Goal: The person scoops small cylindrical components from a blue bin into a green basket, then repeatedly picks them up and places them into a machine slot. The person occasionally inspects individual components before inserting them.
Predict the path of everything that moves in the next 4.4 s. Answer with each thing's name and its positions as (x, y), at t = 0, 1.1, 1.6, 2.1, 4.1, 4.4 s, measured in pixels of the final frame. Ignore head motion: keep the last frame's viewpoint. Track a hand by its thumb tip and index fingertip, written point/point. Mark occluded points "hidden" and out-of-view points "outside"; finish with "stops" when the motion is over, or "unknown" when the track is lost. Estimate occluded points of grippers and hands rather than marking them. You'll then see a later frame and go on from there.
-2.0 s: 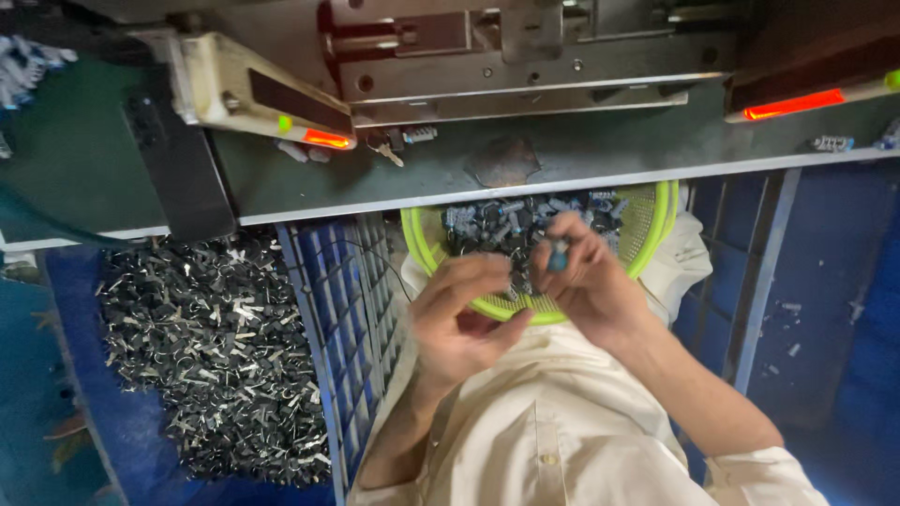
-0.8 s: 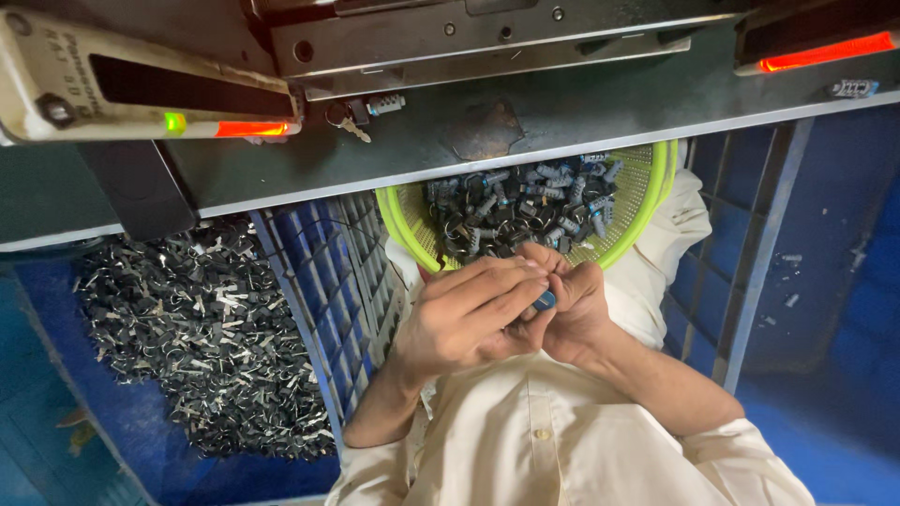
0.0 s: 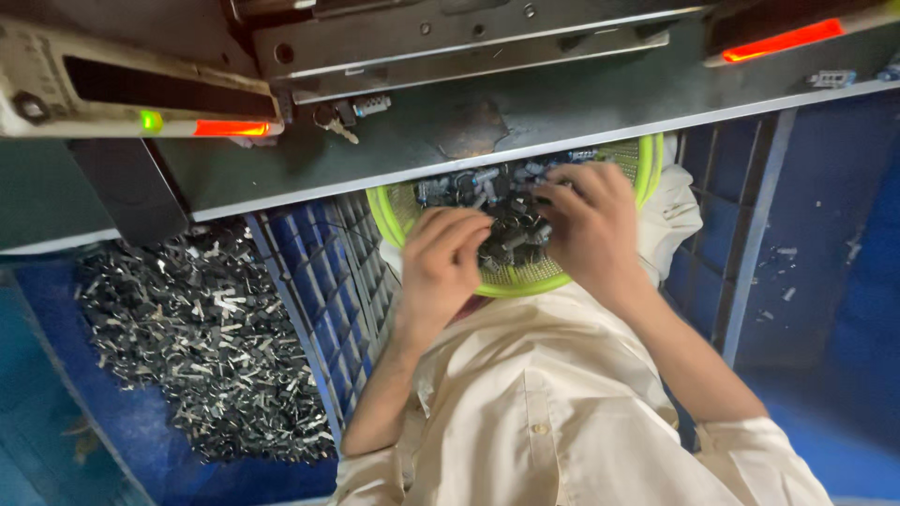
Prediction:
left hand: (476, 232)/(480, 220) (486, 253)/(502, 249) (221, 335)/(241, 303) (487, 229)/(496, 210) (469, 282)/(477, 282) (477, 278)/(471, 265)
right hand: (550, 214)/(546, 192) (517, 255)/(537, 233) (541, 10)/(529, 21) (554, 29)/(524, 3) (583, 94)/(554, 69) (499, 246)/(494, 231)

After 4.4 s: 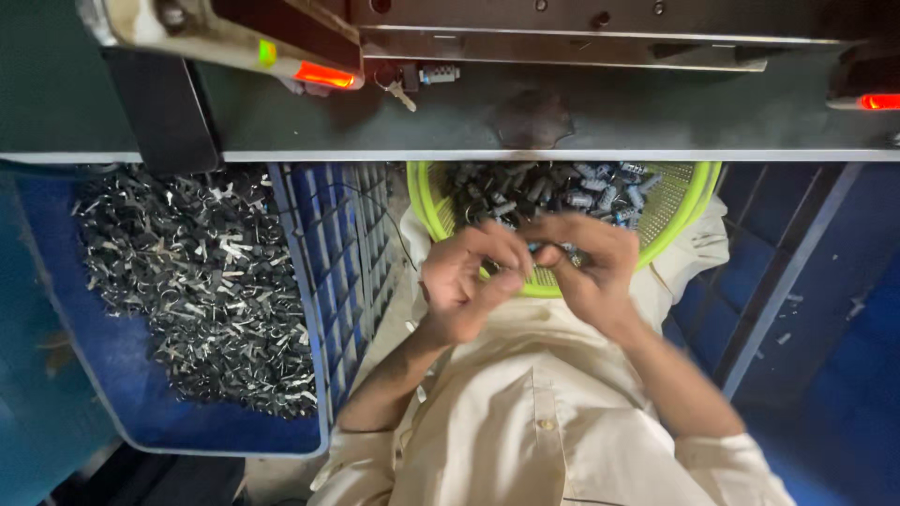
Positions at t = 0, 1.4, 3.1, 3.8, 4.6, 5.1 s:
small blue-tipped lock cylinder: hidden hidden hidden (573, 250) (664, 152) hidden
left hand: (511, 275)/(505, 261) (549, 218)/(533, 217) (491, 253)/(501, 260) (533, 267)/(552, 263) (529, 269)/(536, 247) (539, 273)/(533, 260)
right hand: (533, 245)/(531, 230) (656, 60)/(646, 37) (673, 50)/(643, 46) (568, 260)/(588, 236) (677, 148)/(735, 143) (643, 21)/outside

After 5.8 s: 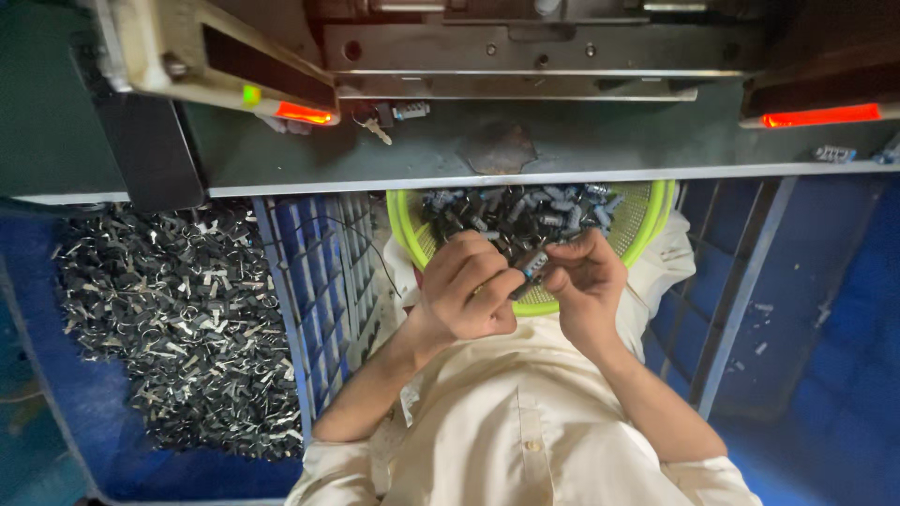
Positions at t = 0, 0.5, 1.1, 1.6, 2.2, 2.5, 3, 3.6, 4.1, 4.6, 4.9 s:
small blue-tipped lock cylinder: (534, 264) (592, 165) (543, 0) (543, 0) hidden hidden hidden hidden hidden hidden hidden
small blue-tipped lock cylinder: hidden hidden hidden (530, 251) (577, 162) (530, 6) (528, 13) (528, 13) hidden hidden hidden
small blue-tipped lock cylinder: hidden hidden hidden hidden hidden hidden hidden (550, 249) (570, 194) hidden hidden
left hand: (500, 284)/(514, 271) (468, 262)/(467, 243) (459, 278)/(470, 282) (509, 269)/(502, 254) (459, 296)/(458, 280) (473, 242)/(470, 231) (482, 255)/(484, 241) (521, 303)/(518, 292) (465, 289)/(486, 292) (481, 283)/(490, 295) (469, 284)/(470, 279)
right hand: (550, 271)/(561, 255) (586, 165)/(640, 155) (565, 169)/(558, 142) (534, 257)/(562, 241) (568, 174)/(569, 169) (578, 1)/(558, 2) (529, 263)/(522, 244) (544, 249)/(565, 234) (565, 192)/(607, 171) (587, 27)/(549, 25) (496, 265)/(494, 232)

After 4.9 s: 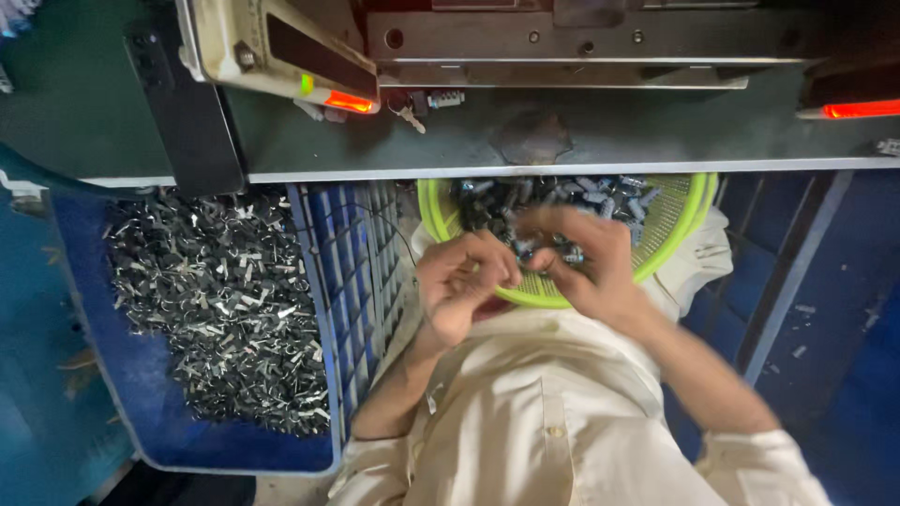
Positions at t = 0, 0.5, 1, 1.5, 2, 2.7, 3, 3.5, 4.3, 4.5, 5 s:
green plastic mesh basket: (565, 214) (565, 214) (565, 214) (565, 214) (565, 214) (565, 214) (565, 214) (565, 214) (565, 214) (565, 214) (531, 196)
small blue-tipped lock cylinder: hidden (546, 251) (656, 98) hidden hidden hidden hidden hidden hidden hidden hidden
small blue-tipped lock cylinder: hidden hidden hidden hidden hidden (482, 293) (508, 292) (521, 287) hidden hidden hidden
left hand: (499, 274)/(499, 269) (522, 267)/(519, 255) (210, 197)/(262, 203) outside outside (460, 277)/(462, 273) (493, 289)/(493, 278) (501, 269)/(512, 266) (455, 159)/(461, 103) (517, 181)/(518, 171) (478, 289)/(497, 274)
right hand: (526, 255)/(525, 223) (552, 251)/(572, 239) (673, 91)/(705, 86) (605, 99)/(593, 32) (531, 255)/(511, 227) (483, 296)/(490, 271) (526, 291)/(519, 275) (510, 290)/(543, 273) (640, 277)/(668, 285) (619, 298)/(630, 289) (551, 279)/(556, 254)

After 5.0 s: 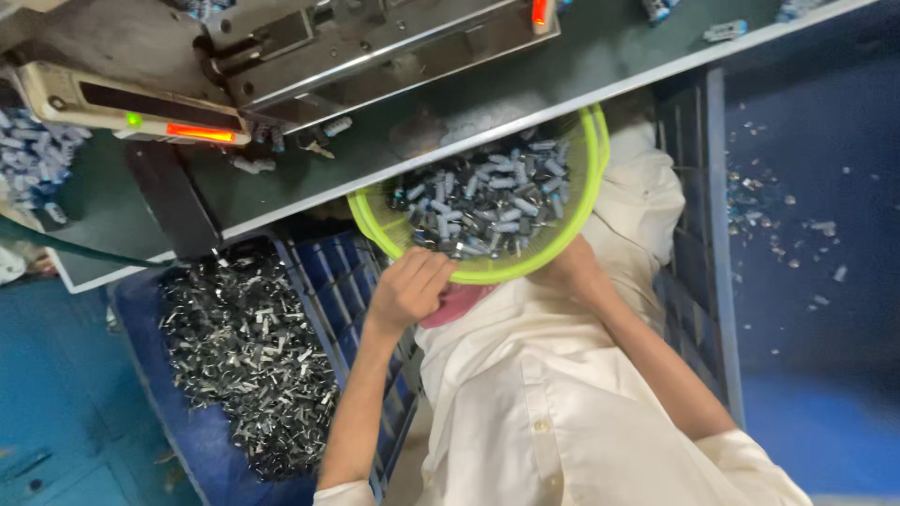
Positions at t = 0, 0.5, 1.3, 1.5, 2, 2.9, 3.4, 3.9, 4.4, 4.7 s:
green plastic mesh basket: (481, 190) (470, 189) (447, 191) stops
small blue-tipped lock cylinder: hidden hidden hidden (490, 199) (502, 195) (457, 221) (452, 219) (462, 28) hidden hidden
left hand: (441, 279)/(448, 259) (414, 279)/(426, 262) (473, 246)/(446, 205) (464, 222)/(451, 208) (429, 252)/(422, 238) (412, 243)/(407, 239) (419, 238)/(413, 219) (362, 251)/(367, 242) (474, 209)/(459, 207) (439, 235)/(440, 231)
right hand: (530, 261)/(528, 237) (563, 260)/(593, 223) (516, 222)/(515, 206) (507, 199)/(519, 185) (502, 185)/(516, 172) (452, 226)/(452, 209) (467, 226)/(487, 201) (467, 52)/(475, 46) unknown

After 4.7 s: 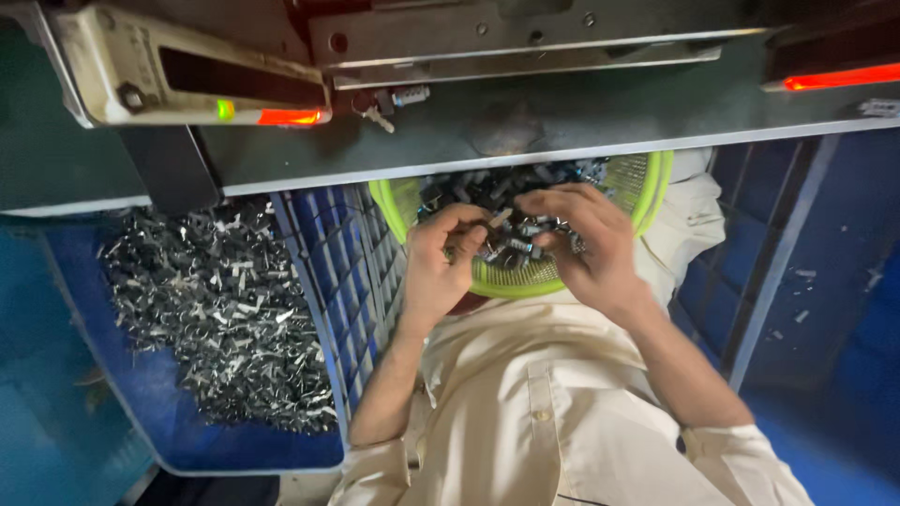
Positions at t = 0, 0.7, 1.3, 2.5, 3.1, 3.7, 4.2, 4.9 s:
small blue-tipped lock cylinder: hidden hidden hidden hidden (536, 254) (627, 86) hidden hidden
left hand: (481, 234)/(481, 227) (473, 290)/(476, 274) (550, 267)/(545, 254) (470, 276)/(481, 280) (512, 264)/(509, 246) (483, 268)/(480, 259) (531, 226)/(516, 213) (361, 425)/(376, 413)
right hand: (540, 238)/(536, 212) (577, 247)/(574, 233) (580, 260)/(596, 253) (611, 22)/(594, 20) (550, 252)/(572, 239) (577, 122)/(600, 121) (599, 75)/(583, 64) (565, 237)/(536, 207)

